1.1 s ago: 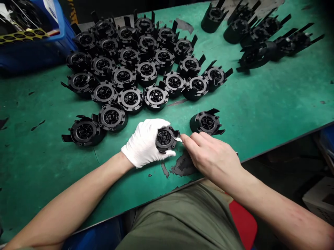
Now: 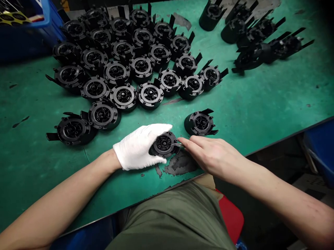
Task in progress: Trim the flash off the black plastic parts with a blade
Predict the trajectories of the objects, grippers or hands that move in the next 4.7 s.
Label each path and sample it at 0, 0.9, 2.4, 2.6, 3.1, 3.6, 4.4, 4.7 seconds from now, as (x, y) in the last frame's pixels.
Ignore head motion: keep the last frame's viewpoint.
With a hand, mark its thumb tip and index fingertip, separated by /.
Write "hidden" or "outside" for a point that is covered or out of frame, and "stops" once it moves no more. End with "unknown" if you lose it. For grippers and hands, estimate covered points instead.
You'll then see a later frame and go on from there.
white-handled utility knife: (178, 144) (176, 144) (177, 146) (177, 146) (184, 158) (175, 141) stops
left hand: (165, 161)/(173, 127) (164, 160)/(171, 129) (163, 163)/(170, 131) (162, 163)/(170, 132) (167, 167)/(165, 128) (167, 169)/(168, 127) (170, 161)/(169, 138) (169, 159)/(169, 138)
right hand: (193, 147)/(180, 139) (190, 143)/(180, 141) (190, 143)/(185, 143) (188, 143)/(187, 145) (191, 164)/(184, 150) (189, 148)/(180, 138) (198, 146)/(181, 138) (197, 144)/(182, 136)

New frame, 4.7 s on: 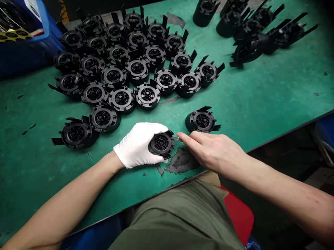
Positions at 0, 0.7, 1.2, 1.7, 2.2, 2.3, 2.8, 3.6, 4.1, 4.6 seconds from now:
white-handled utility knife: (176, 139) (174, 141) (178, 144) (177, 143) (177, 140) (189, 139) (180, 142) (177, 142) stops
left hand: (170, 157)/(168, 137) (169, 160)/(168, 131) (163, 152)/(170, 125) (163, 153)/(168, 125) (169, 158)/(168, 124) (169, 159)/(169, 126) (167, 164)/(172, 131) (168, 163)/(172, 132) (168, 164)/(175, 133) (172, 166)/(173, 134)
right hand: (197, 142)/(182, 134) (194, 142)/(180, 136) (186, 148)/(181, 139) (191, 146)/(181, 140) (191, 144)/(182, 135) (193, 144)/(185, 134) (188, 147)/(181, 137) (195, 137)/(183, 138) (193, 139)/(184, 140) (192, 141)/(184, 141)

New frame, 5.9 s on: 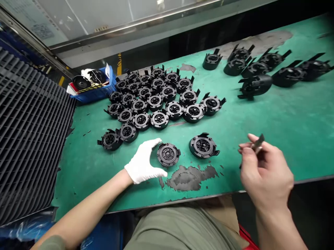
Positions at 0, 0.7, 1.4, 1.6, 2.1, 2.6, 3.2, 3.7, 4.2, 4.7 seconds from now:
black round plastic part with tabs: (168, 154) (168, 156) (176, 170) (238, 158) outside (308, 137) (170, 177) (169, 178) stops
white-handled utility knife: hidden (227, 149) (237, 158) stops
left hand: (168, 175)/(159, 140) (177, 171)/(166, 144) (183, 187)/(170, 151) (194, 174)/(190, 147) (171, 163)/(175, 152) (177, 168)/(178, 153) (183, 212)/(168, 156) (180, 212)/(167, 159) (175, 211)/(163, 156) (177, 211)/(165, 158)

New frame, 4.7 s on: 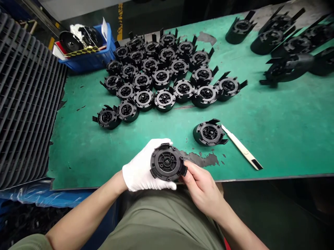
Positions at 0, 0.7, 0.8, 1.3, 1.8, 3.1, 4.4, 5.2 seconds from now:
black round plastic part with tabs: (168, 162) (165, 168) (164, 168) (162, 170) (157, 152) (167, 135) (167, 145) (167, 145)
black round plastic part with tabs: (209, 133) (209, 133) (209, 133) (209, 133) (230, 147) (211, 143) (203, 115) (203, 115)
white-handled utility knife: (242, 147) (242, 147) (242, 147) (242, 147) (242, 147) hidden (192, 158) (185, 154)
left hand: (175, 193)/(168, 142) (171, 209)/(169, 147) (169, 211)/(170, 148) (169, 210)/(169, 149) (157, 174)/(160, 139) (168, 148)/(172, 120) (165, 167)/(178, 132) (166, 166)/(178, 133)
right hand: (182, 169)/(183, 180) (177, 177)/(181, 188) (177, 178)/(180, 190) (174, 182)/(174, 191) (252, 142)/(249, 139) (217, 128)/(211, 128) (194, 166)/(190, 149) (198, 171)/(187, 151)

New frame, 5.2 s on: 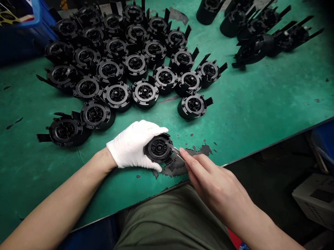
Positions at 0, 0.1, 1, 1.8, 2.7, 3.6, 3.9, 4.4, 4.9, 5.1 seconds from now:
white-handled utility knife: (180, 154) (179, 154) (177, 152) (177, 151) (196, 149) (186, 140) (181, 147) (177, 150) (187, 160) (187, 154)
left hand: (162, 173)/(168, 131) (162, 173)/(168, 131) (162, 173)/(168, 131) (162, 172)/(168, 132) (161, 151)/(163, 127) (155, 146)/(165, 126) (151, 141)/(161, 125) (153, 149)/(166, 129) (153, 146)/(160, 123) (154, 148)/(157, 119)
right hand: (197, 169)/(182, 150) (200, 170)/(183, 151) (207, 173)/(182, 151) (209, 167)/(183, 149) (201, 157)/(194, 141) (193, 146)/(185, 133) (189, 152)/(181, 140) (185, 154)/(178, 145) (193, 166)/(184, 154) (193, 160)/(185, 146)

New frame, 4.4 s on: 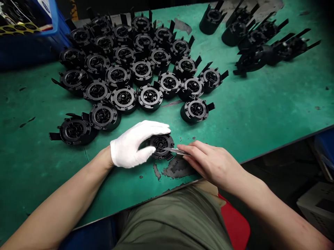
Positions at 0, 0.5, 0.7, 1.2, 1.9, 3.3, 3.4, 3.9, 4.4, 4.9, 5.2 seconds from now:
black round plastic part with tabs: (161, 145) (161, 144) (160, 145) (159, 145) (157, 145) (156, 145) (156, 145) (157, 147) (160, 135) (159, 137) (163, 135)
white-handled utility knife: (180, 151) (189, 162) (189, 155) (190, 150) (189, 151) (183, 150) (183, 151) (191, 146) (190, 144) (189, 134) (193, 141)
left hand: (157, 150)/(169, 132) (157, 148)/(164, 126) (157, 150)/(161, 122) (154, 148)/(163, 125) (153, 136)/(161, 129) (149, 127)/(160, 125) (149, 128)/(160, 125) (161, 177)/(166, 128) (154, 140)/(154, 119) (159, 144)/(155, 123) (165, 171)/(163, 127)
right hand: (187, 156)/(180, 147) (195, 169)/(187, 156) (194, 162)/(187, 149) (194, 158)/(188, 145) (191, 158)/(184, 143) (188, 158)/(181, 143) (188, 158)/(181, 143) (193, 152)/(185, 139) (188, 147)/(183, 138) (187, 137)/(182, 136) (193, 146)/(187, 140)

